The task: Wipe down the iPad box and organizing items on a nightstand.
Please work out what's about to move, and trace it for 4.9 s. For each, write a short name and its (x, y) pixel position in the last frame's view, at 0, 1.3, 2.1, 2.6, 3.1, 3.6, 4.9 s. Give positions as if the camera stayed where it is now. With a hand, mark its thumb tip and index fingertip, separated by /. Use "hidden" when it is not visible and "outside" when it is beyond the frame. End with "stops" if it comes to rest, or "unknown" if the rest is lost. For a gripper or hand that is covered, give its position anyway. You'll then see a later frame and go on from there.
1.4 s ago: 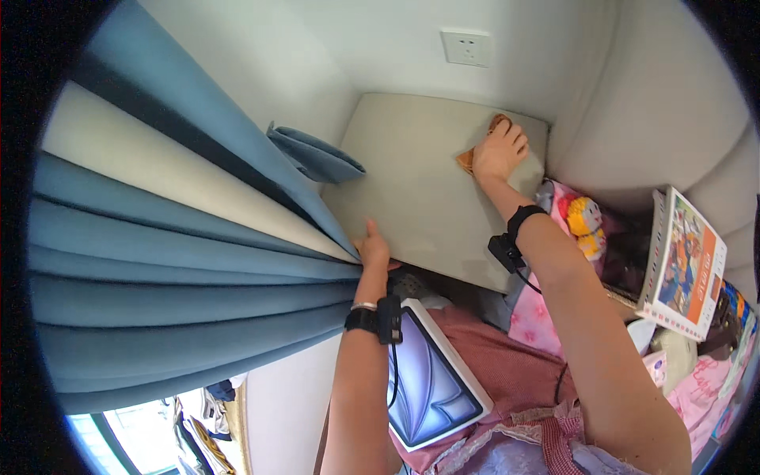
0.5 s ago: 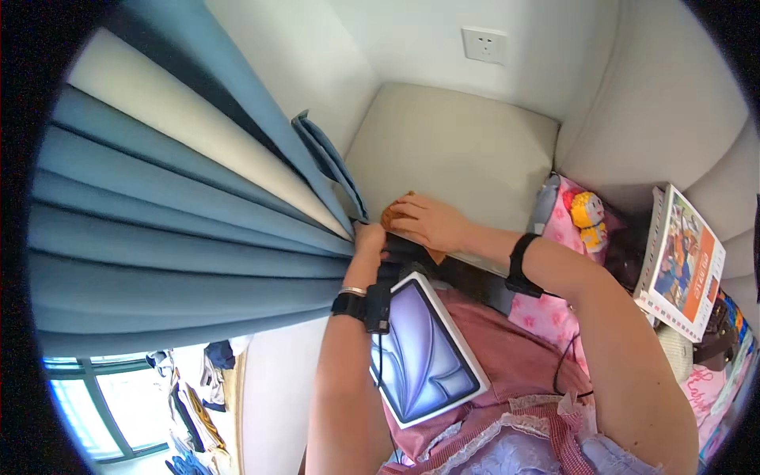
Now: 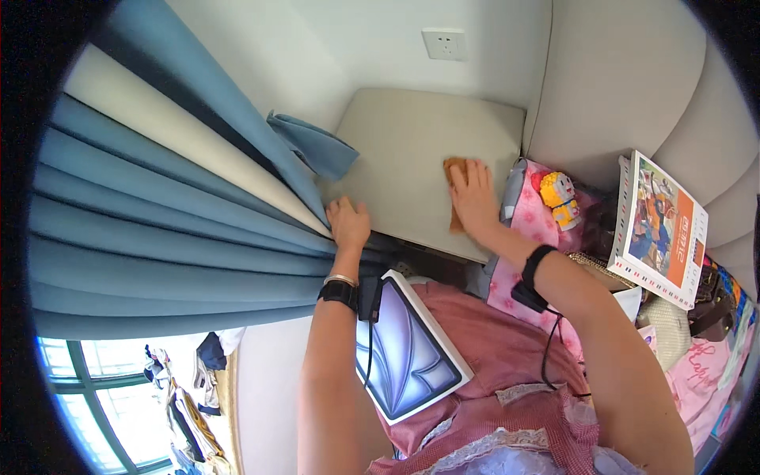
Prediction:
orange-brown cleaning cloth: (456, 188) (438, 163) (426, 247) (421, 39) (478, 51) (426, 35) (474, 61)
left hand: (361, 205)/(347, 199) (342, 179)/(340, 175) (346, 180)/(341, 176) (348, 181)/(342, 178) (351, 182)/(343, 176) stops
right hand: (453, 188)/(454, 167) (437, 162)/(432, 146) (423, 254)/(404, 250) (431, 43)/(424, 38) (484, 50)/(479, 41) (447, 47)/(432, 38) (478, 68)/(471, 64)

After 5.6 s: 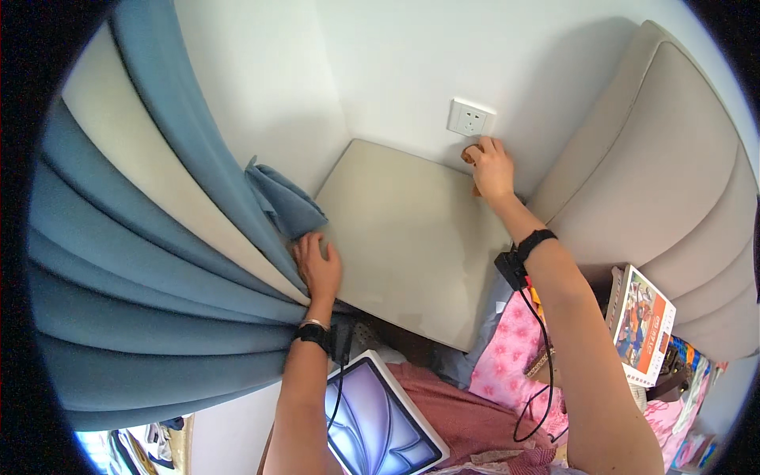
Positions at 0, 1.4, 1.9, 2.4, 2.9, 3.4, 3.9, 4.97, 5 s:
orange-brown cleaning cloth: (473, 160) (480, 125) (449, 261) (424, 303) (450, 307) (444, 305) (444, 309) (446, 322) (447, 321)
iPad box: (381, 420) (381, 420) (381, 420) (381, 420) (371, 416) (367, 432) (391, 348) (388, 189) (392, 189)
left hand: (329, 245)/(320, 236) (327, 246)/(318, 238) (320, 250)/(310, 237) (308, 425)/(289, 411) (371, 461)/(366, 447) (354, 471)/(334, 455) (327, 373)/(339, 363) (364, 222)/(372, 221) (371, 221)/(377, 222)
right hand: (476, 164)/(471, 157) (482, 134)/(477, 123) (438, 240)/(428, 233) (395, 288)/(394, 283) (432, 306)/(435, 289) (432, 298)/(433, 281) (435, 303)/(433, 287) (437, 314)/(440, 299) (439, 314)/(442, 299)

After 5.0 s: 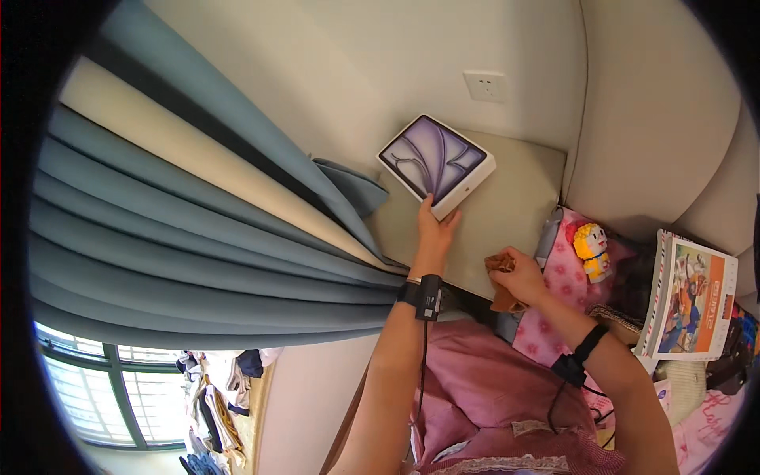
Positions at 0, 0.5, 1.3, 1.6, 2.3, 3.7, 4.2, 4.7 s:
orange-brown cleaning cloth: (503, 283) (500, 284) (498, 285) (499, 285) (500, 287) (243, 428) hidden hidden
iPad box: (436, 163) (423, 165) (440, 175) (414, 165) (406, 156) stops
left hand: (425, 194)/(435, 194) (411, 198)/(410, 198) (465, 213)/(467, 175) (444, 190)/(433, 155) (362, 192)/(353, 175) (249, 428)/(232, 428) (235, 392)/(219, 393) (442, 381)/(406, 332)
right hand: (494, 275)/(499, 261) (491, 276)/(497, 262) (490, 278)/(496, 264) (492, 277)/(498, 265) (492, 279)/(499, 265) (456, 337)/(452, 336) (499, 352)/(499, 351) (383, 298)/(349, 286)

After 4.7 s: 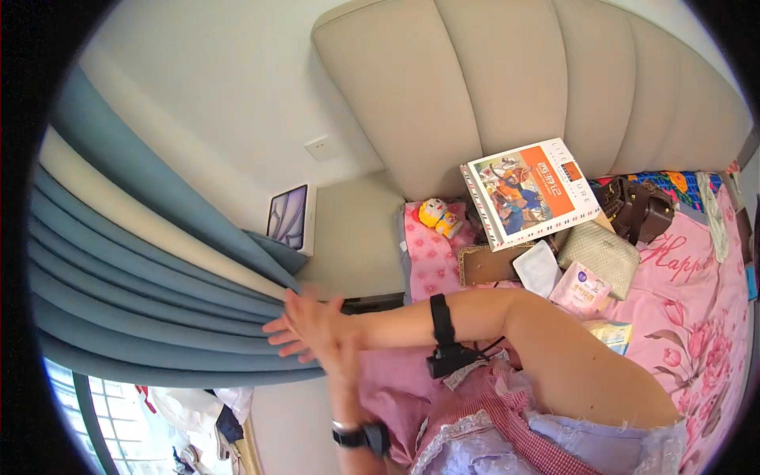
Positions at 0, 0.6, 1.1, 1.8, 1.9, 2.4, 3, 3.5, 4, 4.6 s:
books with orange and white cover: (531, 192) (531, 192) (531, 192) (539, 173) (523, 174) (350, 234) (310, 207) (286, 225) (295, 216) (293, 220)
left hand: (350, 330)/(309, 302) (191, 307)/(219, 250) (242, 248)/(524, 450) (352, 209)/(418, 225) (365, 211)/(422, 222) (336, 271)/(341, 254) (300, 215)/(299, 214) (274, 244)/(278, 243) (290, 234)/(290, 232) (290, 238)/(296, 253)
right hand: (294, 295)/(276, 306) (354, 293)/(328, 261) (568, 213)/(547, 229) (585, 181)/(571, 177) (576, 182)/(556, 177) (390, 223)/(390, 209) (412, 264)/(406, 238) (413, 266)/(409, 242) stops

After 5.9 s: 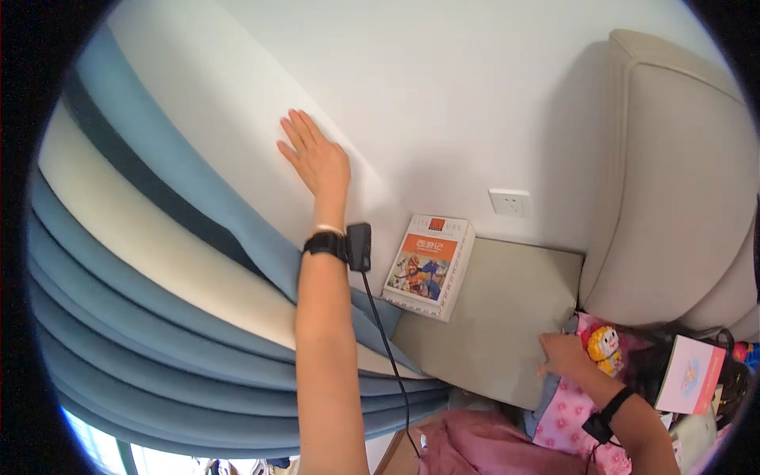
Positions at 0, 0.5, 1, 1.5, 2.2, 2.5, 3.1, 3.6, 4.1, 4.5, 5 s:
pink booklet: (691, 375) (691, 375) (691, 375) (691, 375) (691, 375) (691, 375) (698, 376) (553, 372) (427, 289) (396, 266) (410, 241)
left hand: (326, 140)/(302, 112) (393, 210)/(383, 187) (424, 225)/(405, 206) (391, 222)/(393, 197) (436, 264)/(422, 248) (500, 270)/(496, 254) (480, 398)/(488, 375) (522, 388)/(528, 366) (406, 295)/(404, 292) (387, 278)/(362, 271) (420, 260)/(409, 245)
right hand: (540, 376)/(549, 348) (538, 378)/(550, 352) (539, 377)/(551, 352) (538, 375)/(548, 347) (532, 362)/(534, 339) (534, 362)/(537, 334) (692, 392)/(689, 367) (570, 351)/(566, 335) (548, 361)/(548, 330) (538, 356)/(539, 342) (549, 358)/(550, 343)

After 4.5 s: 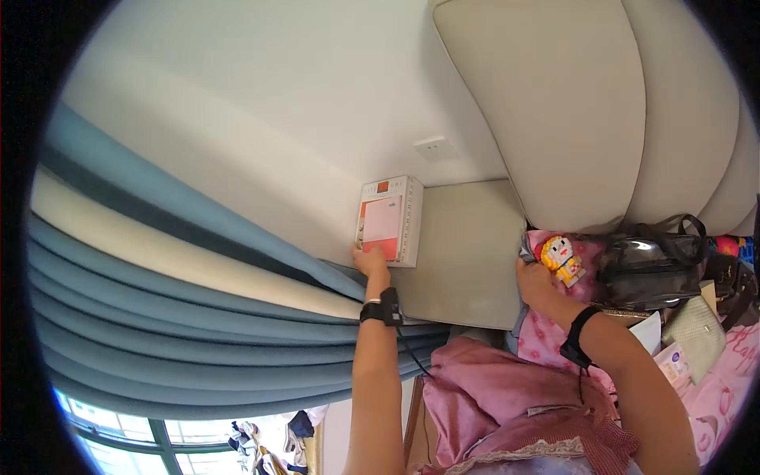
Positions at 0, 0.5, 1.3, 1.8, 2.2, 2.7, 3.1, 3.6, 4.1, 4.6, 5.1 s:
pink booklet: (381, 228) (388, 203) stops
yellow wet wipes pack: (658, 421) (658, 421) (658, 421) (658, 421) (655, 415) (665, 377) (653, 384) (637, 357) (514, 313) (394, 261) (385, 226)
pink wipes pack: (672, 366) (672, 366) (672, 366) (672, 366) (672, 366) (689, 378) (668, 356) (614, 311) (507, 238) (432, 289) (414, 253)
left hand: (377, 240)/(356, 240) (402, 218)/(391, 208) (505, 295)/(502, 270) (496, 337)/(499, 332) (496, 337)/(499, 332) (490, 336)/(496, 330) (492, 336)/(497, 330) (493, 340)/(497, 331) (470, 342)/(502, 295) (362, 301)/(393, 276) (361, 244)/(379, 229)
right hand: (525, 282)/(523, 269) (536, 282)/(534, 268) (534, 279)/(532, 259) (666, 421)/(668, 369) (648, 427)/(640, 402) (675, 356)/(673, 341) (665, 360)/(660, 345) (655, 334)/(653, 315) (526, 264)/(510, 246) (416, 228)/(416, 224) (402, 205)/(415, 199)

